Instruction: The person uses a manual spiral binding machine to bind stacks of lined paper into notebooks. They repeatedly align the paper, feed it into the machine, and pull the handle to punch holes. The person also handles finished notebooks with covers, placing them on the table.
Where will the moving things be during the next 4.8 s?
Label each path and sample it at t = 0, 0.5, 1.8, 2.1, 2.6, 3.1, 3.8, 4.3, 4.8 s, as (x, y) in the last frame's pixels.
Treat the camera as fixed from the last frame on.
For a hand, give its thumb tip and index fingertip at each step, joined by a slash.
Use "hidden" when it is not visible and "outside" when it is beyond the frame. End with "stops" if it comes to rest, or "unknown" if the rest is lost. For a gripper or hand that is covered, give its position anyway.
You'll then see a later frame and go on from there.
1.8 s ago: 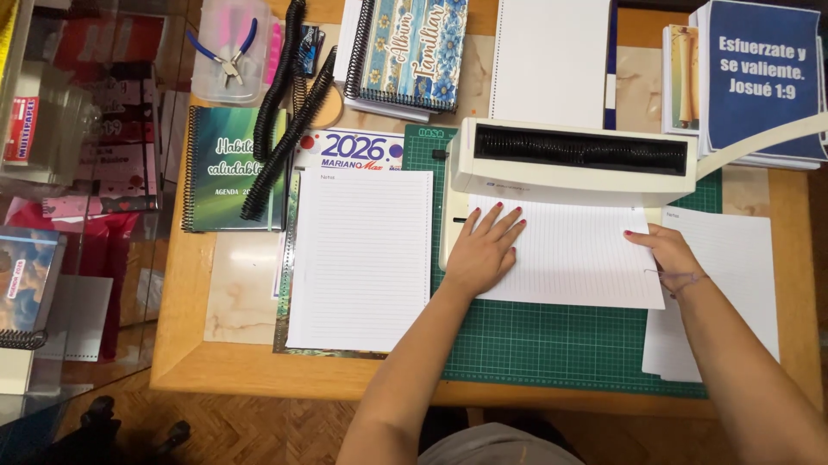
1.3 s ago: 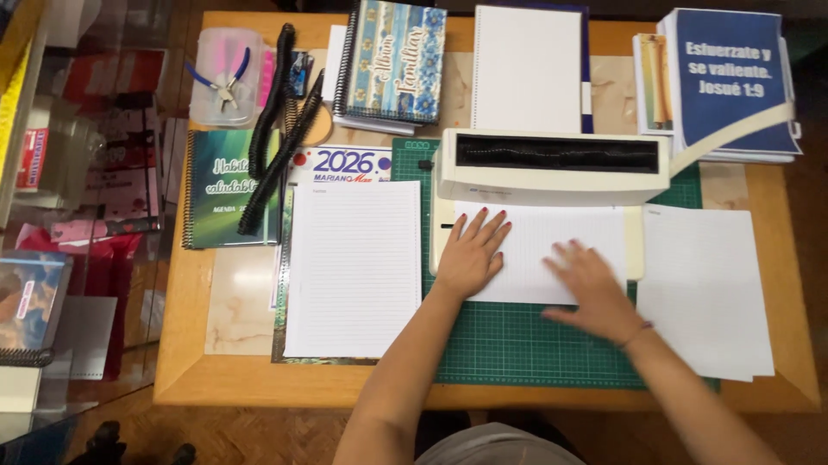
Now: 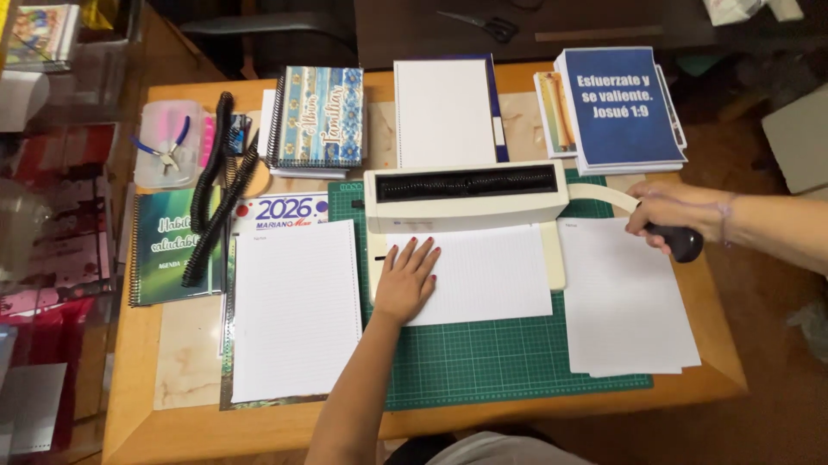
binding machine lever with black grip: (630, 205) (606, 269) (601, 156) (615, 143) stops
batch of lined paper sheets: (468, 274) (469, 277) (468, 280) (466, 280) (405, 250) (300, 313) (290, 314) stops
left hand: (433, 276)/(438, 249) (434, 282)/(439, 253) (458, 301)/(439, 253) (457, 320)/(468, 296) (333, 269)/(336, 258) (247, 322)/(236, 301) (382, 300)/(381, 278) (567, 364)/(559, 329) (590, 336)/(571, 311)
right hand: (630, 231)/(627, 217) (604, 301)/(610, 255) (633, 153)/(634, 144) (552, 159)/(541, 142) (511, 226)/(490, 214) (351, 323)/(356, 300) (489, 288)/(481, 277) (643, 309)/(654, 288) (634, 314)/(649, 290)

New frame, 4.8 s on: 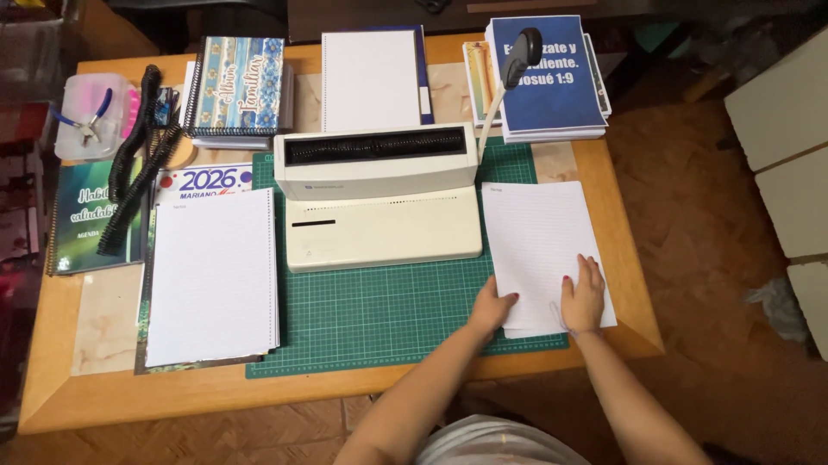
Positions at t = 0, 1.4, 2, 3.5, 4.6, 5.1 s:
batch of lined paper sheets: (546, 254) (315, 232) (328, 198) (396, 202) (389, 255) (395, 239)
left hand: (518, 298)/(504, 275) (278, 224)/(298, 189) (302, 186)/(300, 186) (342, 222)/(334, 214) (296, 242)/(314, 233) (356, 246)/(354, 222)
right hand: (566, 277)/(579, 253) (394, 214)/(394, 212) (401, 177)/(392, 163) (444, 220)/(458, 188) (468, 253)/(463, 239) (463, 231)/(461, 221)

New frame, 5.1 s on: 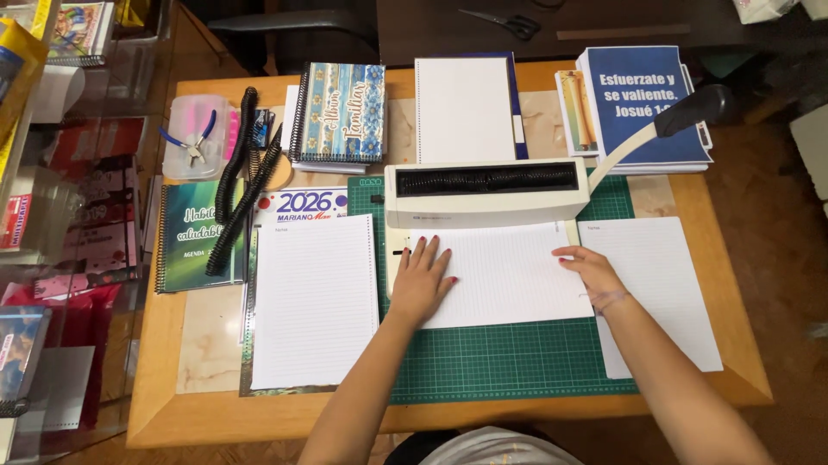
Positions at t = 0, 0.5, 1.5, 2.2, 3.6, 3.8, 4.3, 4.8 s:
binding machine lever with black grip: (646, 134) (646, 134) (646, 134) (646, 134) (646, 134) (646, 134) (646, 134) (633, 150)
right hand: (559, 265)/(554, 254) (558, 256)/(554, 246) (562, 253)/(559, 245) (564, 253)/(560, 246) (562, 253)/(558, 244) (566, 249)/(579, 232) (519, 317)/(494, 287) (647, 154)/(643, 124)

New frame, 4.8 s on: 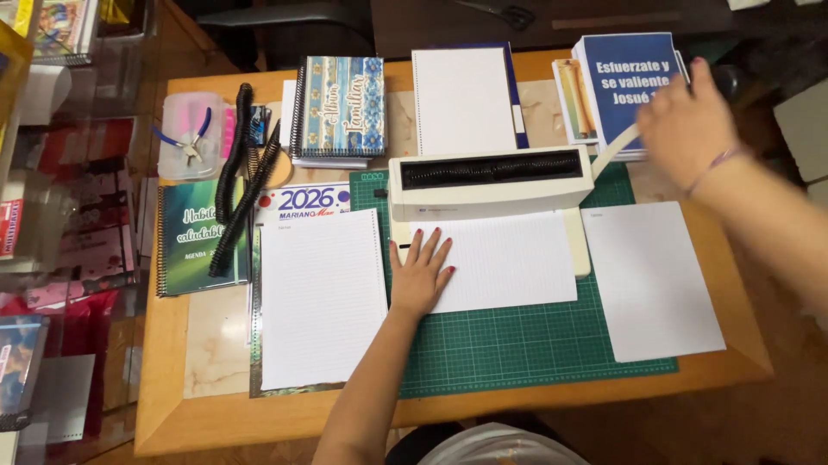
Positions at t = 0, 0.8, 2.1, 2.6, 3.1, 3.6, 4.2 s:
binding machine lever with black grip: (637, 132) (634, 239) (616, 141) (646, 119) stops
batch of lined paper sheets: (322, 298) (322, 298) (322, 298) (322, 298) (345, 273) (327, 293) (321, 296)
batch of lined paper sheets: (492, 262) (495, 257) (492, 259) (516, 262) (344, 274) (326, 294) (321, 296)
left hand: (453, 269)/(449, 239) (453, 266)/(450, 237) (484, 310)/(479, 253) (461, 291)/(471, 280) (292, 292)/(290, 277) (288, 311)/(259, 291) (523, 315)/(535, 308)
right hand: (650, 136)/(645, 106) (634, 271)/(635, 240) (648, 120)/(637, 129) (662, 184)/(635, 154) (403, 295)/(401, 274) (391, 310)/(394, 281) (618, 278)/(617, 260)

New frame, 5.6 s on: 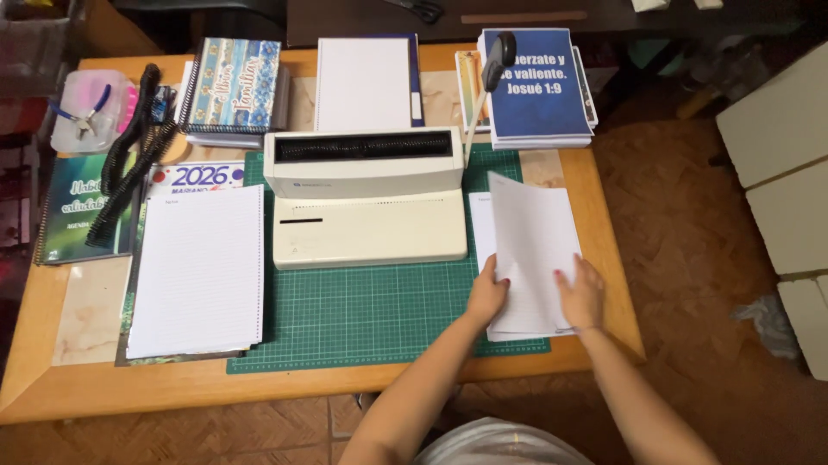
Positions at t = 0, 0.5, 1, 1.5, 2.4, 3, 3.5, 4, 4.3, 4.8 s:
batch of lined paper sheets: (536, 254) (433, 209) (318, 229) (340, 259) (363, 190) (364, 192) (363, 240) (371, 245) (378, 247) (378, 229)
left hand: (508, 280)/(501, 253) (381, 231)/(397, 202) (295, 241)/(316, 203) (316, 267)/(343, 255) (317, 211)/(311, 198) (322, 209)/(314, 205) (313, 226)/(319, 219) (278, 218)/(298, 211) (321, 238)/(329, 220) (357, 243)/(360, 222)
right hand: (555, 271)/(573, 255) (551, 215)/(513, 215) (408, 208)/(419, 162) (417, 206)/(417, 186) (436, 201)/(439, 183) (428, 209)/(436, 189) (471, 203)/(458, 202) (458, 259)/(455, 245) (456, 262)/(453, 248) (445, 235)/(442, 220)

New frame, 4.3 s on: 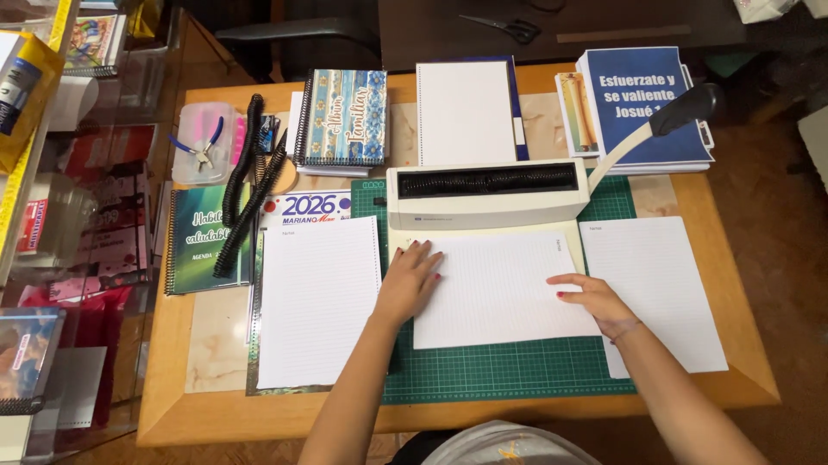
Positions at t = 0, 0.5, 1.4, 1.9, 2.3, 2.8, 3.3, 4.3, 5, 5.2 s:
binding machine lever with black grip: (642, 134) (642, 134) (642, 134) (642, 134) (642, 134) (642, 134) (642, 134) (642, 147) (635, 242) (624, 261)
batch of lined paper sheets: (502, 287) (499, 267) (497, 272) (498, 272) (500, 272) (501, 271) (496, 272) (489, 271) stops
left hand: (437, 274)/(442, 254) (471, 278)/(467, 255) (461, 277)/(460, 250) stops
right hand: (564, 295)/(556, 279) (553, 267)/(545, 251) (556, 268)/(552, 254) (561, 268)/(556, 255) (563, 268)/(558, 255) (561, 267)/(556, 255) (565, 252)/(566, 241) (667, 157)/(667, 145) (642, 280)/(640, 239) (627, 299)/(633, 255)

